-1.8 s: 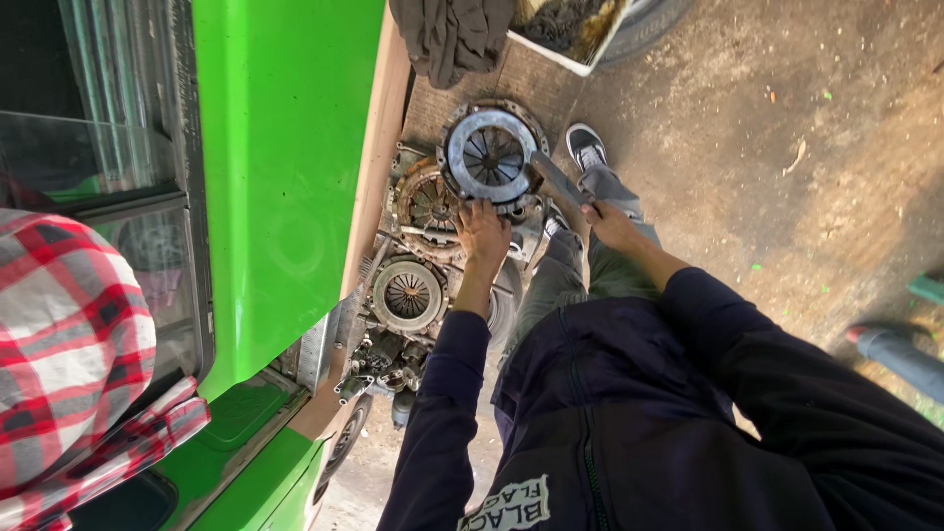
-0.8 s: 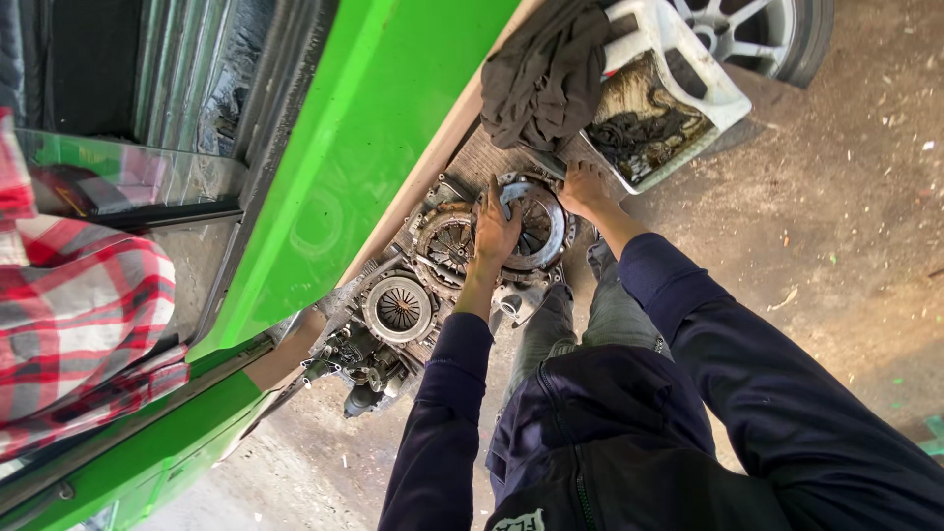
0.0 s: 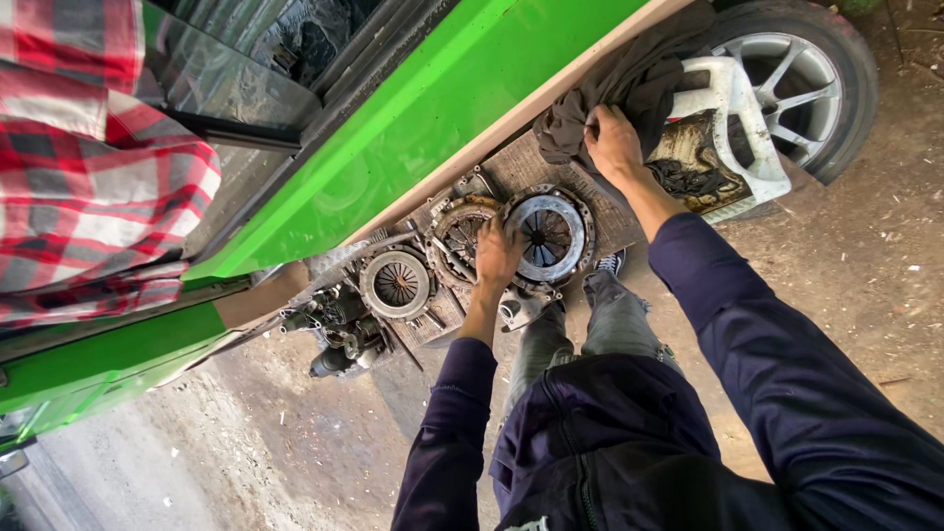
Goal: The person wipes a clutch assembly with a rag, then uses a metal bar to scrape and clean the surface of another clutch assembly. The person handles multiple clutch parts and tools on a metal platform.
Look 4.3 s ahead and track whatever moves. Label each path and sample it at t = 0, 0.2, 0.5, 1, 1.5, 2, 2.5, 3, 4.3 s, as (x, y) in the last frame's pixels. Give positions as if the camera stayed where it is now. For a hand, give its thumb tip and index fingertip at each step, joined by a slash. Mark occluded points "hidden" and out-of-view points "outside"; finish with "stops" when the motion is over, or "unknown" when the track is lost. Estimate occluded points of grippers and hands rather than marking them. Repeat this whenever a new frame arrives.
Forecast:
clutch pressure plate with shiny bluish ring: (544, 236) (544, 236) (544, 236) (544, 236) (544, 236) (544, 236) (544, 236) (543, 272) (534, 273)
dark gray-brown rag: (612, 96) (616, 122) (560, 271) (565, 263) (568, 259) (570, 235) (548, 231) (564, 212) (556, 227)
left hand: (519, 233)/(503, 213) (502, 269)/(487, 252) (501, 294)/(489, 282) (492, 302)/(479, 286) (483, 328)/(473, 313) (488, 317)/(481, 301) (504, 260)/(498, 256) (493, 267)/(486, 268) (490, 265)/(486, 268)
right hand: (588, 129)/(596, 121) (614, 135)/(621, 127) (627, 159)/(642, 136) unknown

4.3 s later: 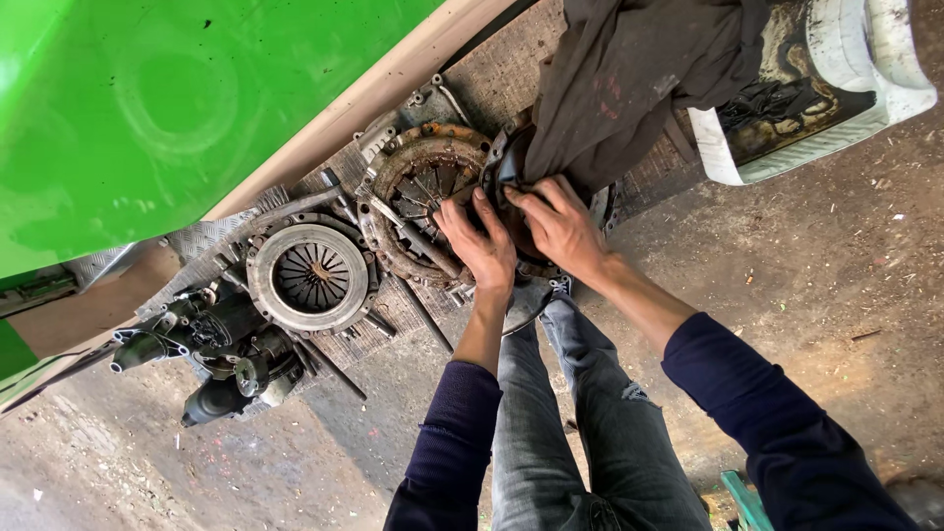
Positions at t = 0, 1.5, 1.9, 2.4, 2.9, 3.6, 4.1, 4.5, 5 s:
dark gray-brown rag: (634, 81) (622, 101) (612, 113) (594, 138) (593, 139) (616, 111) (622, 105) (607, 111) (625, 99)
left hand: (477, 193)/(471, 198) (476, 187)/(472, 193) (485, 174)/(474, 180) (483, 170)/(473, 175) (467, 176)/(455, 183) (468, 186)/(465, 195) stops
right hand: (527, 196)/(511, 179) (516, 180)/(506, 168) (505, 174)/(506, 164) (528, 240)/(515, 233) (542, 271)/(520, 260) (538, 110)/(540, 97) (539, 118)/(541, 113) (503, 183)/(499, 177) (539, 120)/(538, 113)

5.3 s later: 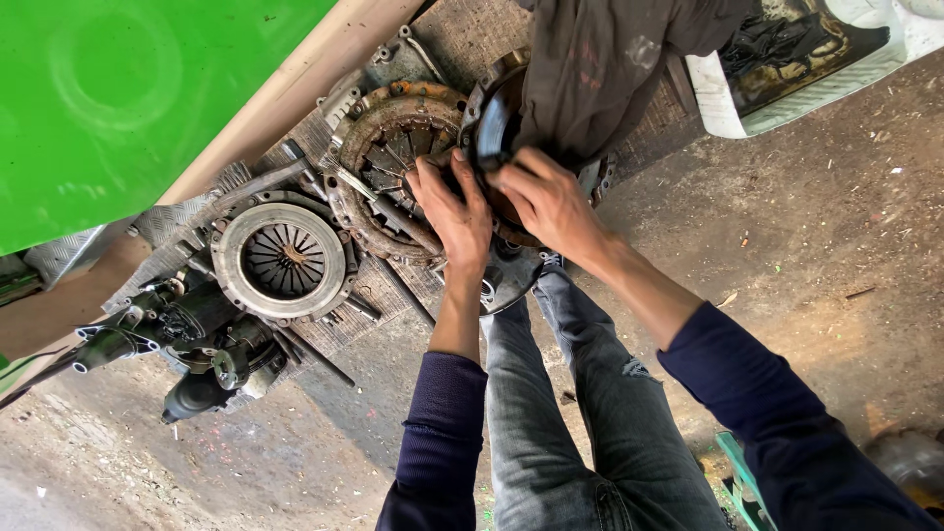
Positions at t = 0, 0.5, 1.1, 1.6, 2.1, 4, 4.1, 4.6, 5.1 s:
clutch pressure plate with shiny bluish ring: (531, 150) (532, 149) (538, 149) (534, 152) (540, 147) (550, 150) (542, 152) (543, 148) (549, 147)
dark gray-brown rag: (602, 66) (603, 78) (599, 102) (584, 116) (609, 100) hidden (584, 32) (614, 35) (618, 43)
right hand: (507, 187)/(498, 182) (603, 197)/(596, 189) (579, 246)/(558, 234) (552, 262)/(521, 248) (620, 203)/(619, 194) unknown

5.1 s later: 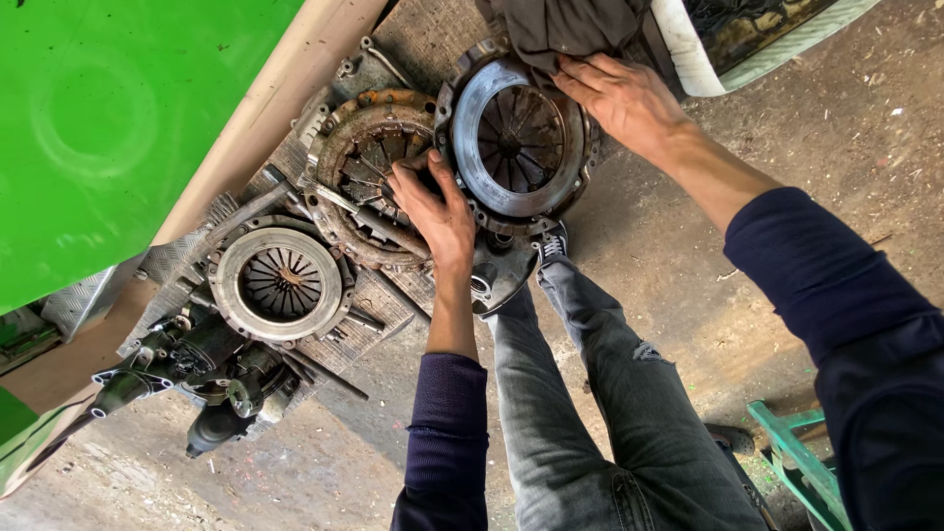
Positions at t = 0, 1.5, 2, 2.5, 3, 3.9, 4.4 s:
dark gray-brown rag: (575, 27) (577, 49) (548, 31) (530, 45) (533, 47) (524, 75) (533, 68)
right hand: (604, 93)/(559, 73) (603, 123)/(596, 113) (576, 55)/(569, 42) (489, 119)/(489, 105) (513, 126)/(512, 116) (507, 171)/(500, 154) (544, 134)/(533, 115)

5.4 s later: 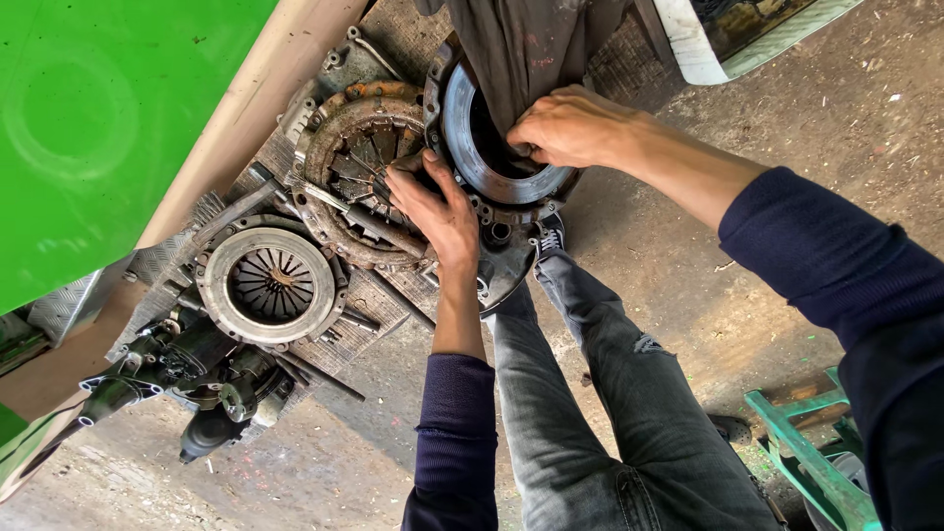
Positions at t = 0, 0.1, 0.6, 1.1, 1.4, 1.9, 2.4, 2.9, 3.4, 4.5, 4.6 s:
clutch pressure plate with shiny bluish ring: (506, 125) (510, 129) (512, 128) (511, 128) (512, 128) (519, 141) (519, 144) (517, 141) (525, 124) (530, 133) (530, 133)
dark gray-brown rag: (528, 47) (535, 51) (536, 37) (537, 36) (544, 43) (546, 62) (549, 73) (549, 65) (553, 19) outside outside
left hand: (430, 158)/(425, 167) (432, 160)/(426, 167) (429, 159)/(414, 167) (431, 157)/(423, 163) (434, 157)/(425, 163) (435, 152)/(431, 161) (437, 149)/(431, 158) (438, 149)/(429, 158) (441, 149)/(433, 157) (450, 149)/(420, 143) (452, 149)/(416, 137)
right hand: (539, 153)/(518, 139) (520, 164)/(505, 144) (485, 144)/(481, 122) (538, 124)/(502, 96) (545, 159)/(541, 167) (555, 167)/(508, 166) (570, 167)/(516, 159) (570, 161)/(531, 152) (555, 71)/(531, 50) unknown

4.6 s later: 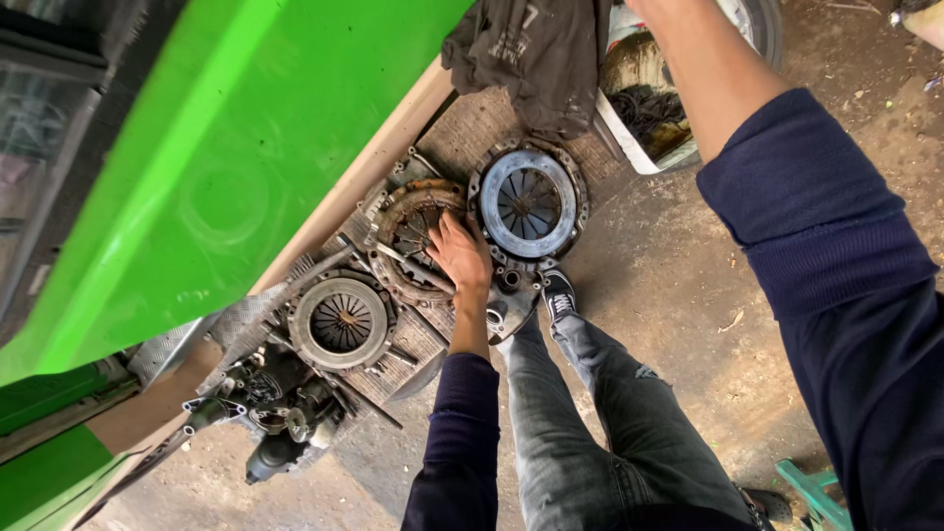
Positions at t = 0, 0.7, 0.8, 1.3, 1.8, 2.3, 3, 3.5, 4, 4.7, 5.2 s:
clutch pressure plate with shiny bluish ring: (528, 202) (537, 203) (540, 204) (550, 185) (551, 185) (586, 181) (576, 192) (596, 212) (591, 222) (593, 222) (595, 216)
left hand: (469, 213)/(442, 206) (481, 221)/(454, 215) (482, 221)/(457, 214) (479, 241)/(458, 234) (518, 249)/(506, 250) (581, 237)/(611, 239) (566, 254)/(568, 249) (575, 269)/(586, 263) (566, 272)/(568, 270) (565, 270)/(567, 272) (585, 268)/(588, 280)
right hand: (559, 20)/(567, 7) (504, 265)/(531, 227) (498, 267)/(529, 227) (504, 251)/(536, 209) (539, 220)/(556, 191) (598, 197)/(607, 168) (619, 230)/(612, 223) (639, 264)/(634, 259) (658, 257)/(650, 258) (663, 251)/(650, 255) (656, 238)/(656, 244)

